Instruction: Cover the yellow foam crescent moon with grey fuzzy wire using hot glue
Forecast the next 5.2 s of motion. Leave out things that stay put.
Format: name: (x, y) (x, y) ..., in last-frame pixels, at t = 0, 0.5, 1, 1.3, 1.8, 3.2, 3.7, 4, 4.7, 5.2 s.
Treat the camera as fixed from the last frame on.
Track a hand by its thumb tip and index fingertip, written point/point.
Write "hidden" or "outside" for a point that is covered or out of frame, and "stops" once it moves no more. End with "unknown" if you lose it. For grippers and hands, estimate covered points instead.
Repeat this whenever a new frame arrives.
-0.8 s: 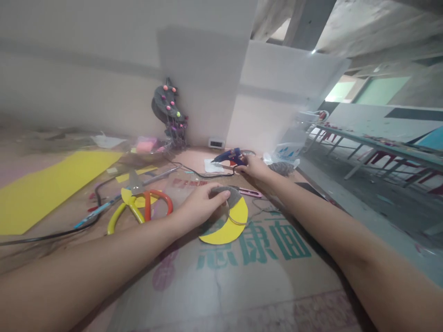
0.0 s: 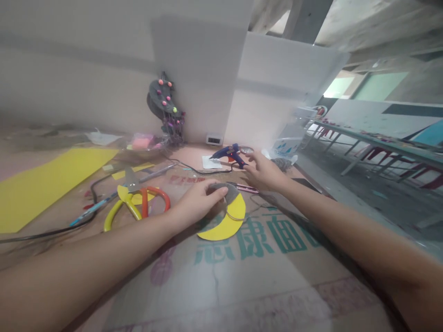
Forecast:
yellow foam crescent moon partly wrapped in grey: (234, 212) (233, 211) (233, 217) (233, 221) (234, 224) (232, 219) (230, 220) (230, 220) (232, 224) (231, 218)
grey fuzzy wire strand: (241, 219) (242, 210) (240, 195) (240, 193) (242, 194) (243, 206) stops
left hand: (230, 189)/(226, 197) (229, 188)/(223, 196) (229, 193)/(224, 200) (231, 197)/(226, 204) (232, 200)/(229, 205) (235, 195)/(227, 204) (235, 199)/(229, 206) (235, 201)/(233, 203) (237, 205)/(233, 211) (234, 196)/(227, 206)
right hand: (245, 167)/(244, 158) (248, 213)/(249, 217) (245, 197)/(245, 199) (245, 196)/(244, 197) (246, 194)/(246, 195) (241, 208)/(243, 218) (246, 202)/(240, 187) (244, 203)/(240, 200) (243, 201)/(242, 204) (245, 201)/(245, 212)

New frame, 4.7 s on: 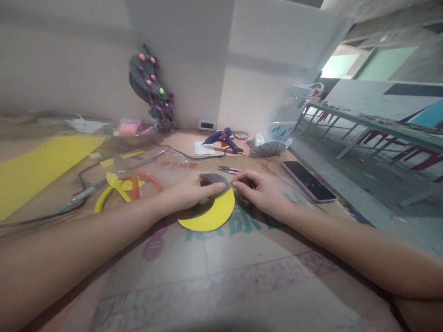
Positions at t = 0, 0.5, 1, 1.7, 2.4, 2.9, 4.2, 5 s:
yellow foam crescent moon partly wrapped in grey: (222, 205) (222, 199) (221, 200) (222, 199) (221, 200) (222, 199) (223, 203) (228, 170)
grey fuzzy wire strand: (231, 184) (234, 184) (232, 184) (232, 183) (232, 184) (234, 182) (233, 183) (243, 177)
left hand: (226, 187)/(224, 193) (224, 179)/(218, 189) (223, 179)/(219, 187) (224, 178)/(215, 190) (225, 180)/(216, 191) (224, 181)/(222, 186) (227, 187)/(225, 191) (224, 176)/(215, 182)
right hand: (233, 183)/(232, 186) (234, 183)/(235, 193) (232, 187)/(231, 195) (233, 187)/(230, 193) (231, 187)/(232, 195) (234, 182)/(238, 191) (235, 182)/(230, 183) (245, 176)/(249, 176)

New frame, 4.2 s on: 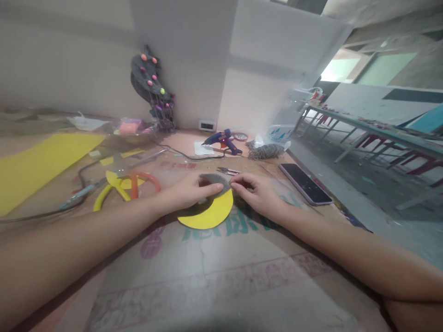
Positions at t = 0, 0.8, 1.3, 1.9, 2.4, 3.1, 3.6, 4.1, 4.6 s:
yellow foam crescent moon partly wrapped in grey: (220, 204) (226, 172) (231, 160) (240, 167) (241, 168) (228, 163) (233, 164) (241, 167) (226, 154)
grey fuzzy wire strand: (230, 184) (241, 178) (242, 174) (232, 184) (229, 188) (236, 175) (232, 182) (231, 186) (246, 159)
left hand: (225, 187)/(223, 191) (222, 177)/(213, 183) (210, 166)/(206, 176) (222, 179)/(219, 186) (222, 181)/(225, 184) (217, 173)/(207, 188) (218, 175)/(211, 187) (224, 182)/(221, 186) (211, 164)/(207, 178)
right hand: (233, 183)/(228, 184) (243, 177)/(247, 177) (247, 171)/(250, 174) (234, 180)/(228, 182) (229, 187)/(226, 194) (240, 171)/(242, 181) (232, 182)/(231, 182) (231, 184)/(227, 182) (256, 156)/(253, 163)

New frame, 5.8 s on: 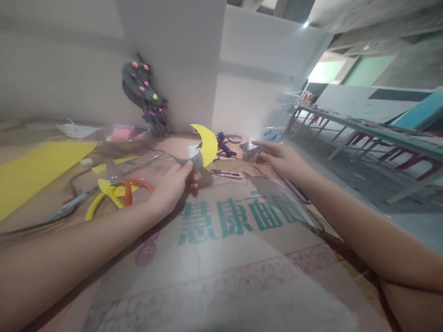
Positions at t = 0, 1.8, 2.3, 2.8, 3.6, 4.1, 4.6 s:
yellow foam crescent moon partly wrapped in grey: (207, 152) (222, 164) (229, 168) (226, 166) (217, 160) stops
dark blue hot glue gun: (221, 141) (221, 141) (224, 136) (227, 132) (243, 176) (241, 179) (240, 178)
left hand: (194, 163)/(193, 172) (207, 169)/(201, 180) (211, 174)/(205, 184) (208, 171)/(203, 183) (201, 165)/(197, 174) stops
right hand: (260, 155)/(250, 146) (251, 145)/(250, 163) unknown

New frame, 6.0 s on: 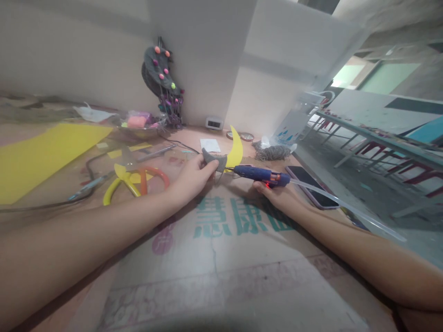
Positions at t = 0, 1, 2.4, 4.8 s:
yellow foam crescent moon partly wrapped in grey: (234, 155) hidden (236, 158) (241, 162)
right hand: (249, 180)/(250, 179) (252, 178)/(259, 182) (254, 174)/(260, 176) unknown

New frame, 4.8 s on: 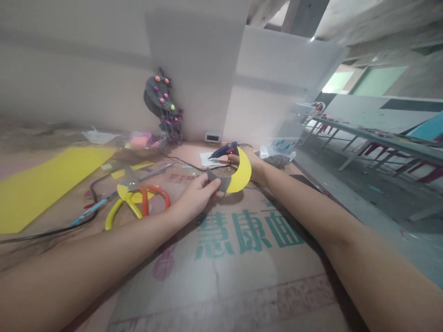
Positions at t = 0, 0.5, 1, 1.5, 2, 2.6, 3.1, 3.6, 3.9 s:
yellow foam crescent moon partly wrapped in grey: (240, 176) (232, 169) (235, 173) (241, 194) (245, 199) (247, 197) (253, 205) (256, 209) (258, 210)
grey fuzzy wire strand: hidden hidden (226, 200) (240, 186) (245, 183) (248, 186) (253, 181) stops
left hand: (222, 181)/(217, 189) (221, 174)/(218, 182) (221, 180)/(218, 177) (239, 208)/(233, 193) (241, 207)/(231, 199) (240, 207)/(231, 201) (245, 214)/(233, 205) (247, 219)/(234, 207) (247, 221)/(234, 209)

